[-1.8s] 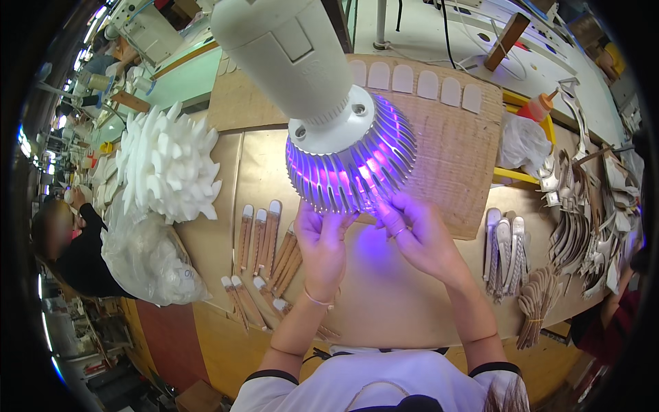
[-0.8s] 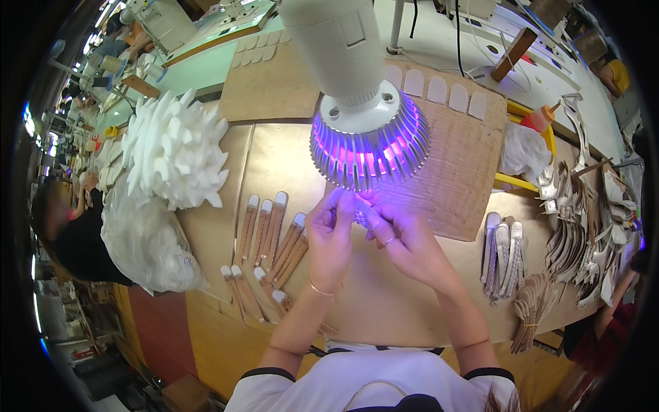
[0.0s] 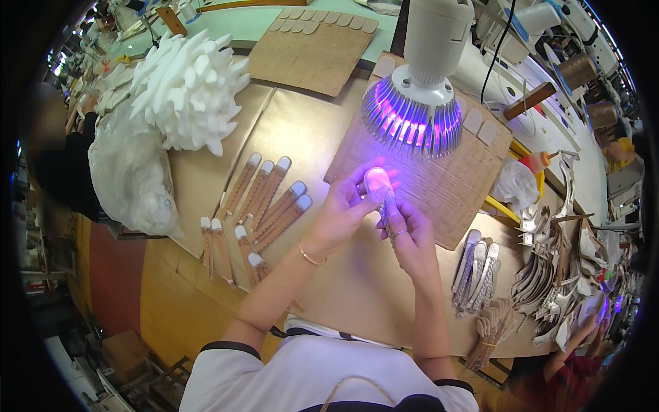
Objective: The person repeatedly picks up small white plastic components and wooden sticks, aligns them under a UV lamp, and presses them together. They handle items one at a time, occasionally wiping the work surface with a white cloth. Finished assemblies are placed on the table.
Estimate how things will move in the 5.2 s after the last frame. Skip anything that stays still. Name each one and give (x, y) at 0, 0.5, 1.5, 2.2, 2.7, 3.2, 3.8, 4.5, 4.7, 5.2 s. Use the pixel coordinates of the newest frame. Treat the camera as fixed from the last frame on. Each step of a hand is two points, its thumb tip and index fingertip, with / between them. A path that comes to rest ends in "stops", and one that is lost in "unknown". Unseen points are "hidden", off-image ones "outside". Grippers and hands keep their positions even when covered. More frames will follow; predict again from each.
braided strap with rounded tip: (383, 203) (378, 205) (492, 246) (491, 275) (491, 275) hidden hidden hidden hidden hidden
braided strap with rounded tip: (297, 305) (297, 305) (320, 219) (329, 224) (379, 235) (414, 216) (415, 215) (416, 214) (417, 215) (410, 223)
small white rounded patch: (377, 181) (370, 184) (497, 226) hidden hidden hidden hidden hidden hidden hidden
left hand: (385, 187)/(386, 166) (377, 191)/(381, 169) (335, 214)/(332, 197) (326, 240)/(321, 219) (373, 239)/(375, 215) (354, 87)/(353, 78) (362, 93)/(359, 89) (364, 93)/(367, 88) (376, 120)/(384, 117) (371, 176)/(362, 154)
right hand: (389, 207)/(378, 208) (382, 223)/(375, 223) (496, 251)/(496, 244) (406, 263)/(411, 246) (377, 240)/(375, 231) (418, 210)/(408, 214) (419, 206)/(409, 211) (420, 207)/(411, 211) (421, 206)/(412, 210) (413, 224)/(404, 224)

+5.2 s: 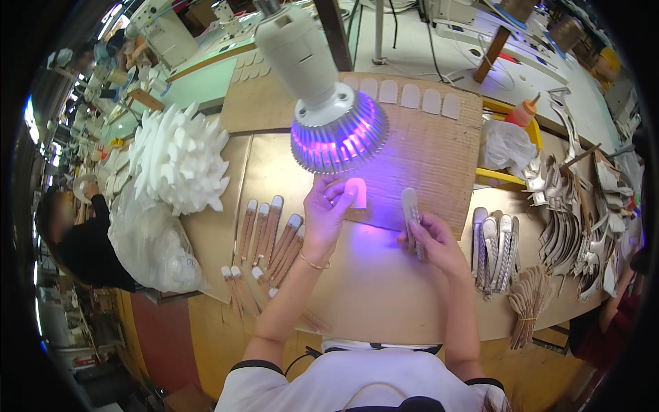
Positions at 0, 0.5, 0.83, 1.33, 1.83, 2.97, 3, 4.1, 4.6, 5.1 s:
braided strap with rounded tip: (413, 221) (381, 217) (369, 208) (369, 202) (369, 201) (369, 207) stops
small white rounded patch: (355, 193) (362, 190) (349, 199) (351, 200) (351, 199) (349, 202) (349, 202) (346, 198) stops
left hand: (354, 190)/(342, 172) (354, 195)/(342, 180) (343, 196)/(327, 179) (344, 196)/(326, 178) (343, 198)/(324, 179) (340, 205)/(324, 187) (340, 205)/(324, 187) (334, 191)/(352, 176) (336, 196)/(343, 181) (352, 199)/(357, 185)
right hand: (411, 223)/(404, 225) (387, 225)/(382, 227) (369, 214)/(365, 216) (368, 207)/(366, 209) (368, 207)/(365, 210) (369, 213)/(367, 220) (369, 212)/(367, 221) (366, 214)/(363, 222) (365, 219)/(365, 228) (369, 218)/(368, 226)

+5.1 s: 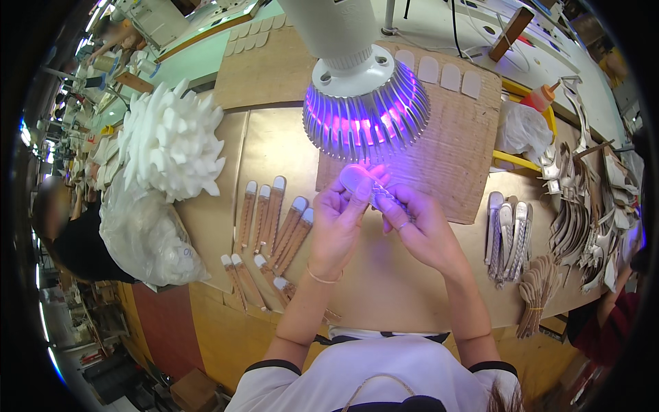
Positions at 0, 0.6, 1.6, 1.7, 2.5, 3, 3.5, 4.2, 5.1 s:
braided strap with rounded tip: (379, 194) (382, 195) (499, 226) (513, 232) hidden hidden hidden hidden hidden
braided strap with rounded tip: (235, 282) (235, 282) (235, 282) (235, 282) (233, 282) (233, 277) (220, 262) (487, 246) (325, 319)
braided strap with rounded tip: (248, 282) (248, 282) (248, 282) (248, 282) (248, 282) (248, 282) (248, 282) (250, 283) (265, 296)
braided strap with rounded tip: (269, 276) (269, 276) (269, 276) (269, 276) (269, 276) (269, 276) (269, 276) (266, 272) (292, 282)
braided strap with rounded tip: (290, 293) (290, 293) (290, 293) (290, 293) (290, 293) (290, 293) (290, 293) (290, 293) (313, 303)
small white rounded patch: (356, 181) (362, 182) (504, 204) hidden hidden hidden hidden hidden hidden
left hand: (367, 182)/(371, 166) (373, 179)/(376, 169) (330, 213)/(338, 201) (317, 219)/(323, 207) (229, 258)/(221, 257) (235, 269)/(229, 264) (216, 259)/(218, 252) (301, 280)/(261, 261) (324, 309)/(286, 301)
right hand: (384, 203)/(382, 211) (383, 205)/(381, 212) (505, 246)/(515, 230) (523, 244)/(531, 233) (447, 249)/(452, 233) (445, 256)/(449, 241) (428, 259)/(434, 238) (492, 240)/(478, 239) (339, 317)/(325, 297)

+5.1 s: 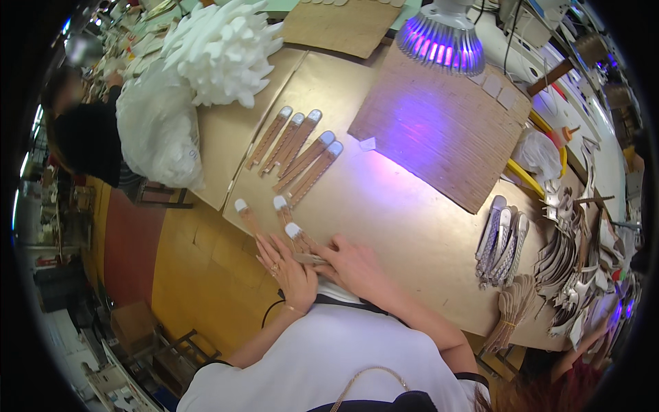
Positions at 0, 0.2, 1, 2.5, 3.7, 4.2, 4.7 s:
braided strap with rounded tip: (312, 260) (336, 270) (462, 221) (492, 196) (480, 187) (478, 186) (445, 165)
braided strap with rounded tip: (253, 225) (269, 225) (331, 208) stops
braided strap with rounded tip: (285, 219) (302, 239) (357, 218) stops
braided strap with rounded tip: (303, 243) (332, 253) (394, 215) stops
small white rounded patch: (507, 98) (507, 98) (507, 98) (507, 98) (503, 102) (483, 135) (411, 116)
left hand: (306, 259)/(271, 237) (318, 277)/(290, 245) (394, 311)/(428, 287) (493, 290)/(526, 317) (505, 97)/(498, 90) (476, 122)/(471, 113) (405, 115)/(387, 92)
right hand: (322, 267)/(315, 242) (349, 275)/(340, 258) (440, 222)/(444, 225) (465, 205)/(466, 200) (467, 191)/(454, 188) (467, 187)/(453, 184) (430, 184)/(423, 186)

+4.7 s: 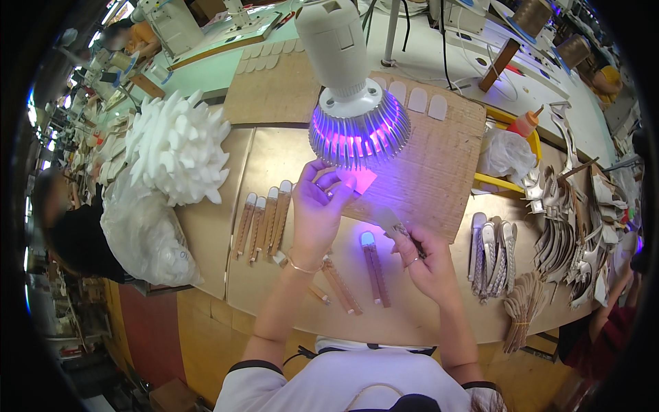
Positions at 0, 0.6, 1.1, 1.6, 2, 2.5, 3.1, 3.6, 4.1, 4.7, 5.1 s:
braided strap with rounded tip: (399, 231) (382, 204) (378, 203) (376, 204) (377, 203) (376, 204) (375, 207) (370, 218) (366, 218) (375, 214) (373, 230)
small white rounded patch: (360, 180) (360, 191) (360, 193) (357, 193) (359, 194) (357, 193) (356, 195) (352, 201) (344, 199) (355, 190) (363, 208)
left hand: (354, 182)/(333, 162) (355, 196)/(343, 164) (351, 199)/(340, 172) (352, 200)/(340, 165) (352, 202)/(340, 166) (351, 201)/(336, 169) (350, 205)/(332, 175) (338, 201)/(355, 187) (350, 201)/(357, 187) (375, 202)/(372, 189) (352, 190)/(371, 199)
right hand: (397, 239)/(393, 239) (382, 214)/(373, 212) (377, 212)/(372, 217) (376, 214)/(369, 212) (376, 214)/(368, 211) (376, 214)/(368, 209) (375, 213)/(371, 226) (372, 224)/(366, 238) (367, 225)/(360, 236) (372, 222)/(362, 230) (379, 248)/(374, 252)

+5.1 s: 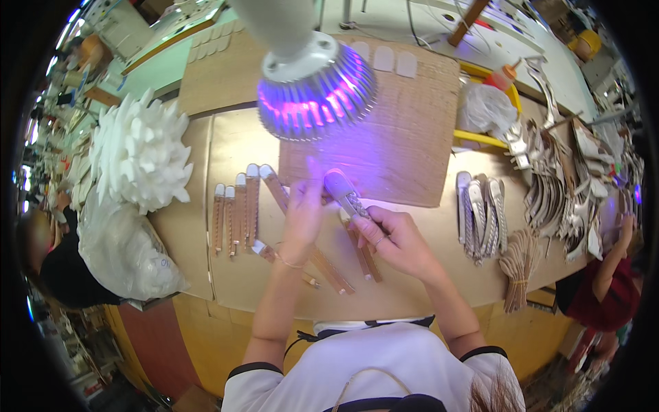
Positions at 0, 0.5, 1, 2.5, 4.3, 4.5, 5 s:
braided strap with rounded tip: (351, 203) (508, 217) (505, 219) (505, 219) hidden hidden hidden
braided strap with rounded tip: (364, 250) (359, 242) (399, 204) (412, 178) (362, 182) stops
small white rounded patch: (337, 182) (511, 198) hidden hidden hidden hidden hidden
small white rounded patch: (406, 64) (406, 64) (406, 64) (352, 102) (337, 167) stops
left hand: (322, 164)/(344, 170) (350, 213)/(338, 195) (408, 188)/(394, 163) (339, 96)/(332, 91) (334, 180)/(316, 148) (335, 181)/(317, 147) (334, 175)/(317, 144)
right hand: (360, 222)/(356, 227) (513, 221)/(526, 208) (396, 215)/(404, 193) (421, 163)/(410, 165) (363, 188)/(361, 189) (365, 190)/(362, 190) (363, 184)/(359, 184)

